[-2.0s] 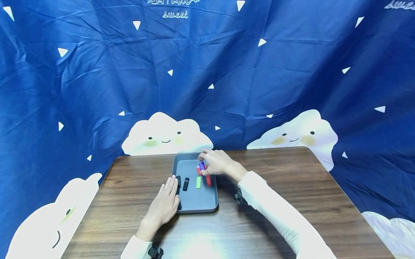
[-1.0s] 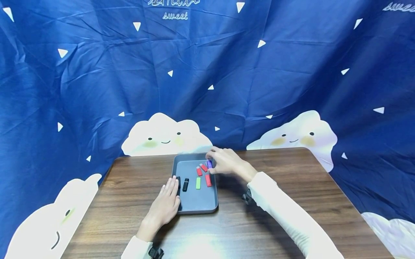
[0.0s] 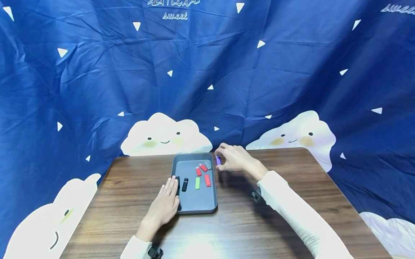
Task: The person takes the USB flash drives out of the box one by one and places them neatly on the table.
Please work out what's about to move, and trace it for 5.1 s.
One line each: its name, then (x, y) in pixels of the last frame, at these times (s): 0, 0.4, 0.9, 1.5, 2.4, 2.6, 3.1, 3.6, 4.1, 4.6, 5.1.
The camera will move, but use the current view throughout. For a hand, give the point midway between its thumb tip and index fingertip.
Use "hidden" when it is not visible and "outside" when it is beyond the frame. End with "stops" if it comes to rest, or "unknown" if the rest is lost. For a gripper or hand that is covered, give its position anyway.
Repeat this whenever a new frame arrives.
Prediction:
purple USB flash drive: (219, 161) (223, 159) (227, 159) (233, 160) (238, 160) (239, 160) (240, 161) (240, 162) (240, 163) (238, 165) (237, 166)
right hand: (221, 161) (225, 160) (230, 160) (236, 161) (241, 160) (241, 160) (243, 161) (242, 163) (242, 163) (241, 164) (240, 166)

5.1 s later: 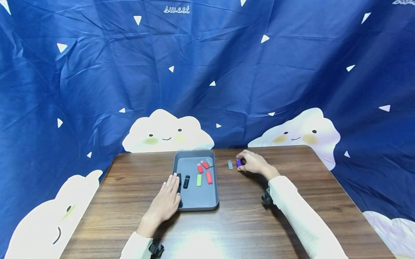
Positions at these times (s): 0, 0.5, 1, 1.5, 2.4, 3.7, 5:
right hand: (242, 164) (241, 164) (241, 164) (241, 163) (235, 160) (221, 157) (207, 159)

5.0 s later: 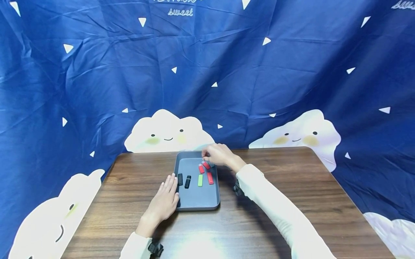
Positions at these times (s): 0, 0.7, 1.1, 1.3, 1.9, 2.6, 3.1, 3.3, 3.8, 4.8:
right hand: (208, 159) (205, 160) (204, 161) (204, 161) (204, 165) stops

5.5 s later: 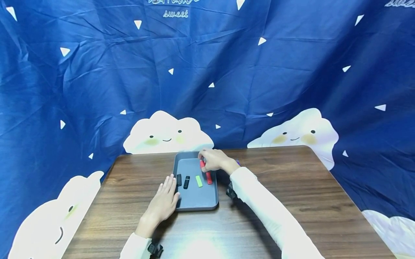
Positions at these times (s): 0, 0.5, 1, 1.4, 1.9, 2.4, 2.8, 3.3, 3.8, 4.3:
red USB flash drive: (202, 164) (207, 162) (208, 162) (212, 162) (217, 162) (223, 161) (230, 161) (237, 160) (242, 161) (244, 161)
right hand: (205, 164) (210, 162) (212, 161) (215, 161) (220, 161) (227, 160) (233, 160) (240, 160) (245, 160) (248, 160)

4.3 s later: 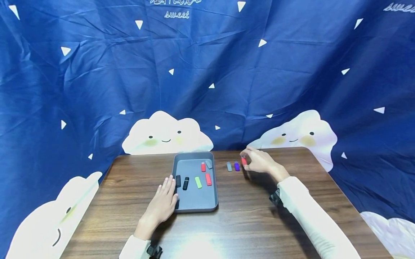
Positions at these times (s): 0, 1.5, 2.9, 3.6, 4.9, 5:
right hand: (248, 161) (249, 165) (248, 165) (248, 162) (234, 155) (233, 154)

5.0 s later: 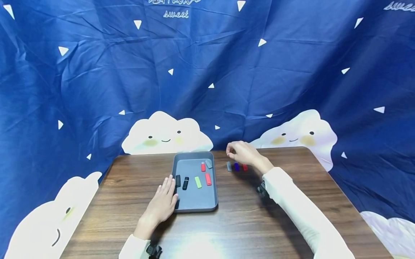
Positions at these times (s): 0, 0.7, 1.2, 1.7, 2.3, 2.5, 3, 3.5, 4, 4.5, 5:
right hand: (233, 154) (219, 154) (214, 155) (208, 156) (205, 159) (204, 160) (203, 160) (205, 162) (205, 165) (207, 168) (207, 167)

